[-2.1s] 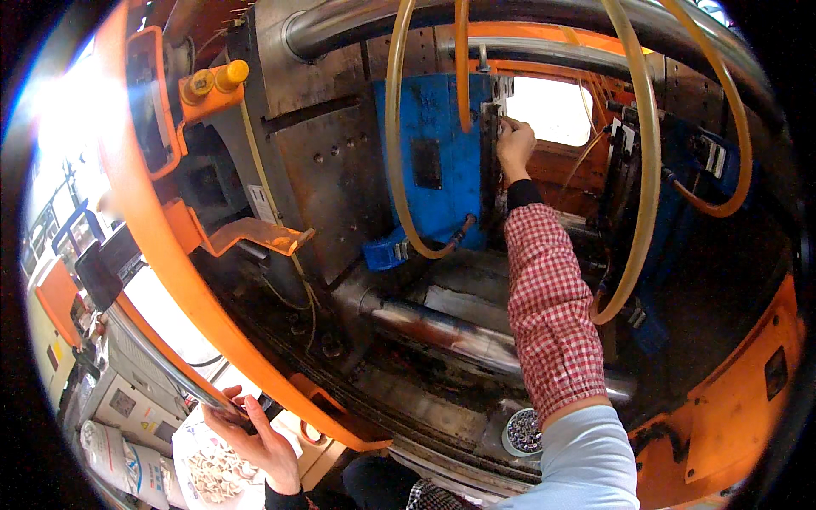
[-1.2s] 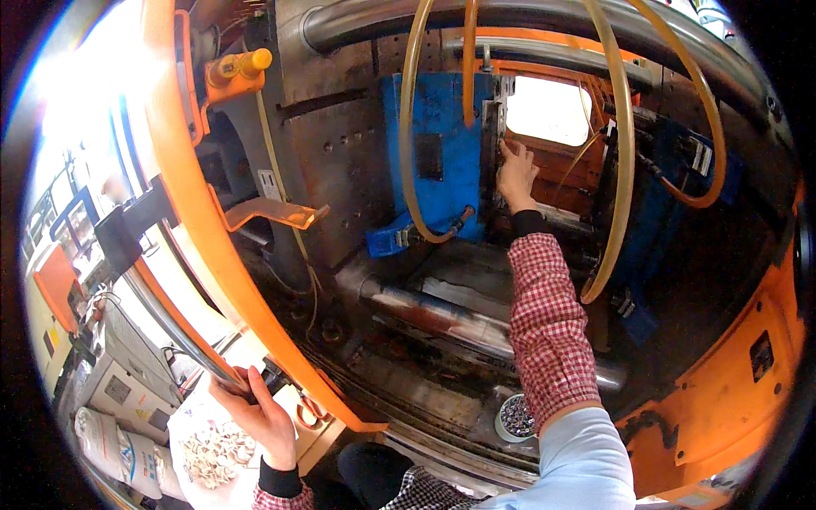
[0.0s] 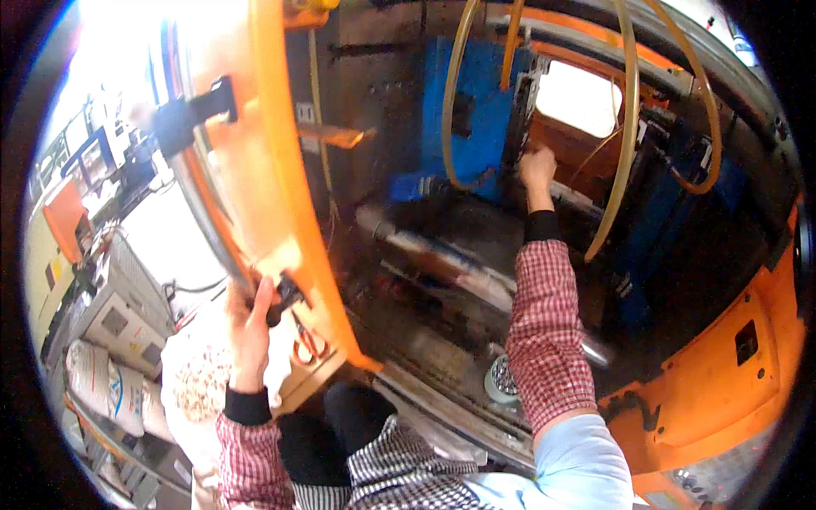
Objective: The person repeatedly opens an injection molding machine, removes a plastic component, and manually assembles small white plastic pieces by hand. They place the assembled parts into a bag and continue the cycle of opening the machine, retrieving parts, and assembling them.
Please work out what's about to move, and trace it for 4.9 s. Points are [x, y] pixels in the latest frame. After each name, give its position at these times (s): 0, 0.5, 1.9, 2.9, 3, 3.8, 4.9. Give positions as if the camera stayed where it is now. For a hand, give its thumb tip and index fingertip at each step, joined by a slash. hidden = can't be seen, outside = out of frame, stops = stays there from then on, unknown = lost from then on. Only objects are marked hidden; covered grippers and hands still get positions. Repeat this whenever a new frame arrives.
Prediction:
orange sliding machine door: [249, 178] [421, 293] [269, 309] stops
white plastic runner with discs: hidden hidden [237, 397] [247, 486] [245, 487] [233, 480] [252, 482]
white plastic disc with stem: hidden hidden hidden [261, 485] [260, 486] [250, 483] [280, 481]
left hand: [264, 278]/[262, 281] [404, 413]/[402, 385] [301, 465]/[308, 460] [261, 490]/[262, 484] [260, 491]/[262, 485] [247, 487]/[248, 482] [263, 487]/[266, 487]
right hand: [525, 146]/[528, 149] [343, 467]/[350, 458] [244, 392]/[244, 385] [288, 490]/[271, 477] [289, 491]/[267, 472] [236, 466]/[238, 465] [276, 476]/[284, 482]

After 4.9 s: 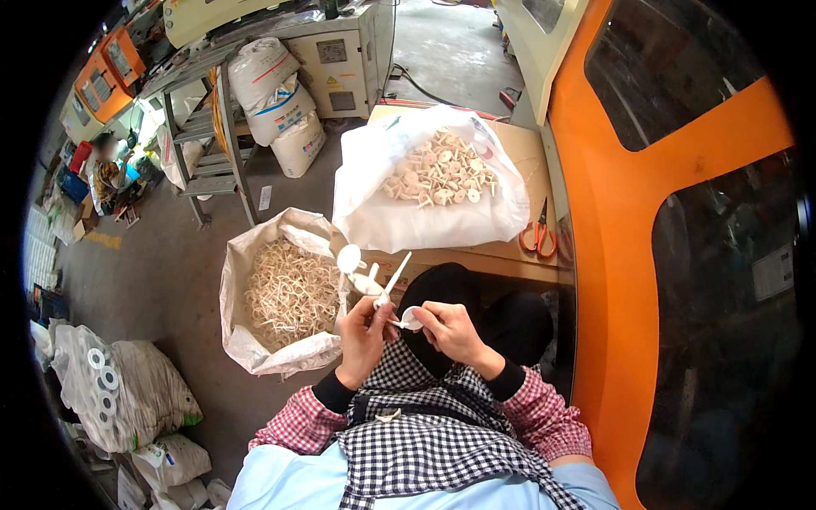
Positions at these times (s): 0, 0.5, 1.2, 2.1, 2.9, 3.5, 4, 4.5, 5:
white plastic runner with discs: [381, 293] [376, 271] [396, 299] [400, 295] [372, 327] [266, 348] hidden hidden hidden
white plastic disc with stem: [366, 284] [369, 266] hidden [413, 329] hidden hidden hidden hidden hidden
white plastic disc with stem: [349, 259] [354, 233] [385, 346] [399, 346] [473, 212] hidden hidden hidden hidden
left hand: [389, 308]/[390, 309] [376, 290]/[382, 286] [375, 302]/[395, 305] [396, 308]/[412, 313] [355, 339]/[357, 337] [284, 352]/[286, 354] [283, 364]/[287, 368] [456, 346]/[457, 329] outside
right hand: [416, 312]/[412, 320] [394, 231]/[389, 221] [411, 336]/[390, 324] [424, 333]/[409, 316] [473, 210]/[466, 223] [466, 231]/[464, 227] [470, 262]/[468, 259] [483, 297]/[490, 301] [486, 352]/[501, 368]

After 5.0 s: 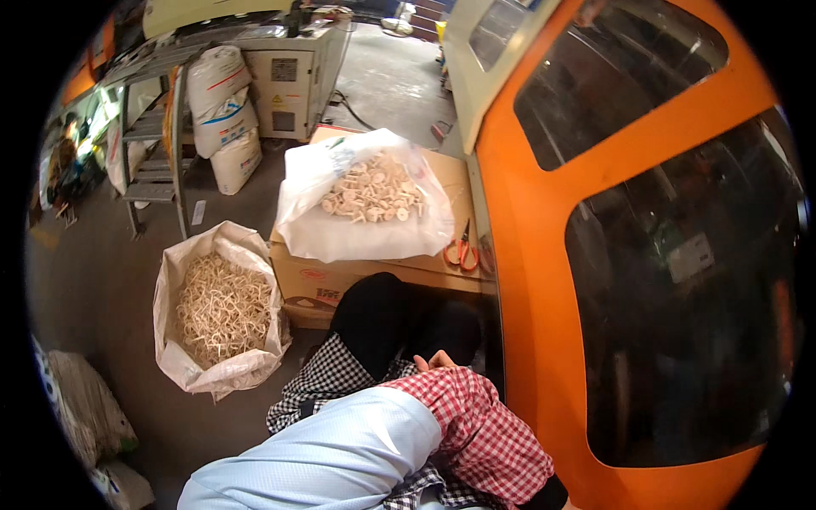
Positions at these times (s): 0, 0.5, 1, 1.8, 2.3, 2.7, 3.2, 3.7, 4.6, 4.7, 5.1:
orange sliding machine door: [625, 242] [664, 301] [621, 281] [572, 143] [630, 117] stops
handful of small metal inserts: hidden hidden hidden [563, 413] [566, 405] [549, 395] [539, 395] [531, 397] [455, 359] [456, 359] [442, 354]
left hand: outside outside [592, 367]/[607, 352] [579, 242]/[579, 213] [577, 383]/[582, 403] [566, 373]/[561, 398] [559, 375]/[554, 398] [542, 377]/[543, 389] [458, 353]/[457, 359] [458, 352]/[457, 358] [461, 346]/[461, 351]
right hand: [418, 354]/[434, 368] [432, 362]/[441, 373] [484, 417]/[481, 411] [562, 419]/[567, 414] [570, 413]/[575, 407] [562, 420]/[571, 413] [566, 418]/[570, 416] [542, 403]/[545, 396] [464, 362]/[467, 348] [463, 362]/[467, 346] [607, 340]/[607, 333]

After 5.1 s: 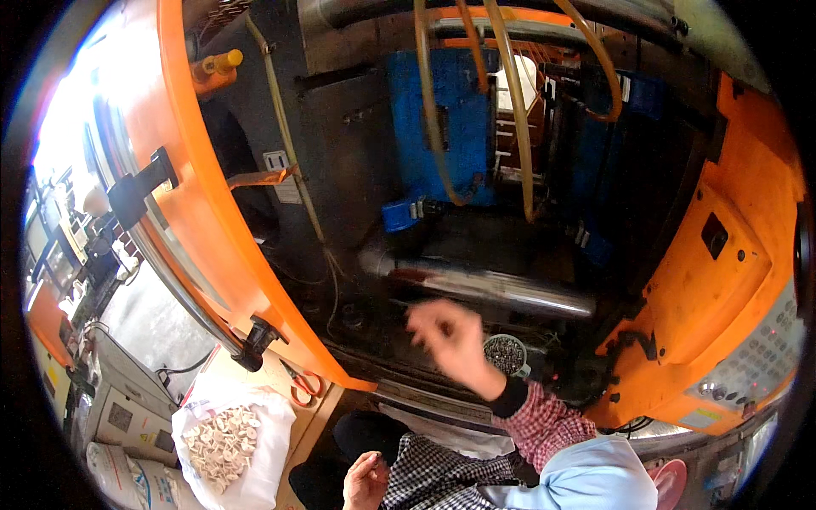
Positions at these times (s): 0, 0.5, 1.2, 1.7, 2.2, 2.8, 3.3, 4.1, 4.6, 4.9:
white plastic runner with discs: [502, 143] [502, 143] [451, 128] [432, 213] [241, 449] hidden hidden hidden hidden hidden
handful of small metal inserts: [372, 472] hidden hidden [370, 490] outside [395, 403] [403, 404] [409, 403] [398, 383] [382, 364]
left hand: [373, 452]/[377, 454] [365, 459]/[373, 459] [365, 467]/[370, 469] [362, 478]/[368, 480] [324, 508]/[327, 505] [385, 391]/[398, 385] [397, 388]/[411, 380] [401, 386]/[416, 380] [390, 359]/[407, 361] [369, 348]/[393, 354]
right hand: [417, 322]/[412, 316] [482, 141]/[479, 140] [478, 119]/[477, 122] [498, 224]/[493, 215] [270, 472]/[264, 462] [405, 360]/[401, 355] [454, 154]/[455, 156] [449, 149]/[453, 150] [436, 161]/[437, 158] [385, 358]/[383, 345]

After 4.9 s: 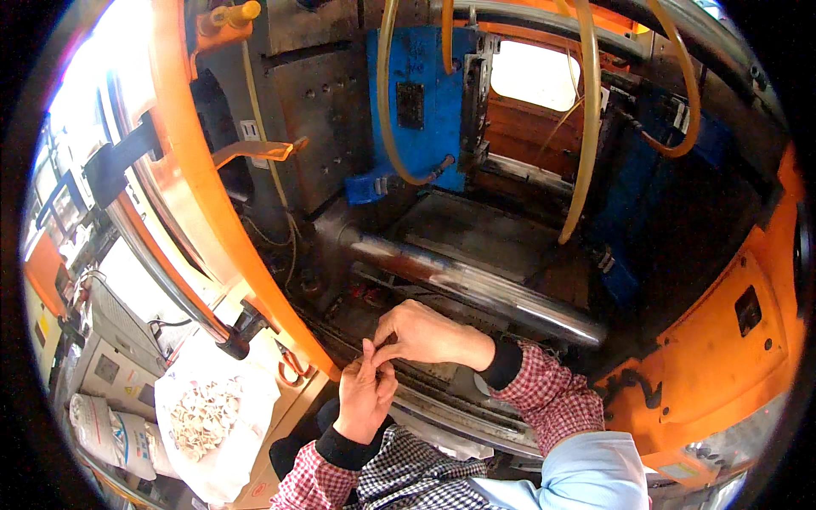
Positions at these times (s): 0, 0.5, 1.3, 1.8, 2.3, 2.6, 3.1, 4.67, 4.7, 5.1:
handful of small metal inserts: [376, 363] [376, 360] [389, 386] [391, 385] [389, 389] [387, 381] [412, 380] hidden hidden hidden
left hand: [365, 345]/[389, 354] [364, 347]/[382, 356] [384, 363]/[404, 363] [386, 363]/[405, 364] [386, 368]/[401, 366] [382, 356]/[395, 366] [403, 362]/[423, 371] [398, 419]/[402, 412] stops
right hand: [380, 359]/[380, 344] [386, 355]/[375, 346] [488, 124]/[491, 124] [485, 118]/[488, 120] [483, 135]/[485, 119] [471, 144]/[471, 135] [433, 368]/[430, 360] [486, 98]/[494, 95] stops

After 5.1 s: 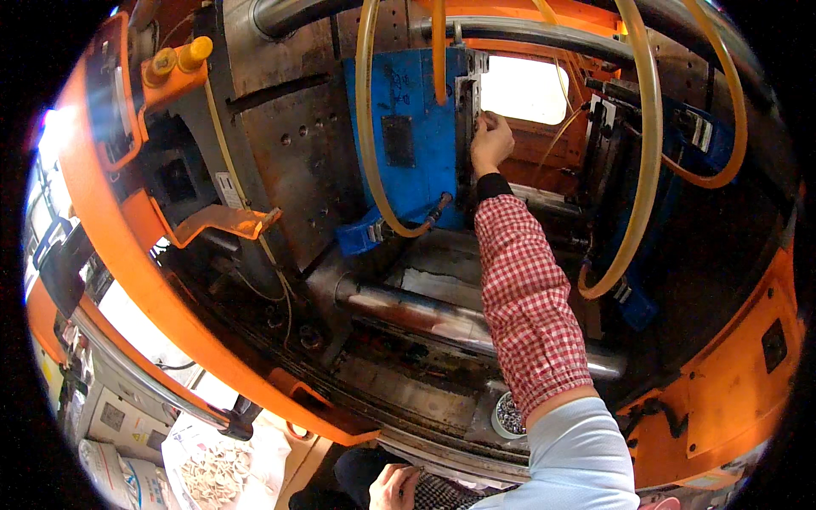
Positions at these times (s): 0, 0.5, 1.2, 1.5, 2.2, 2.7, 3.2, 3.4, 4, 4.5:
white plastic runner with discs: hidden hidden hidden hidden [253, 476] [276, 467] [280, 462] [261, 472] outside outside
left hand: [414, 476]/[416, 470] [425, 480]/[429, 473] [424, 485]/[428, 478] [414, 490]/[415, 484] [252, 470]/[249, 474] [246, 457]/[245, 460] [255, 464]/[256, 466] [245, 467]/[247, 470] outside outside
right hand: [480, 120]/[489, 114] [479, 141]/[491, 112] [492, 166]/[494, 141] [486, 175]/[484, 162] [576, 246]/[578, 222] [346, 471]/[336, 479] [322, 486]/[311, 493] [306, 479]/[294, 475] outside outside

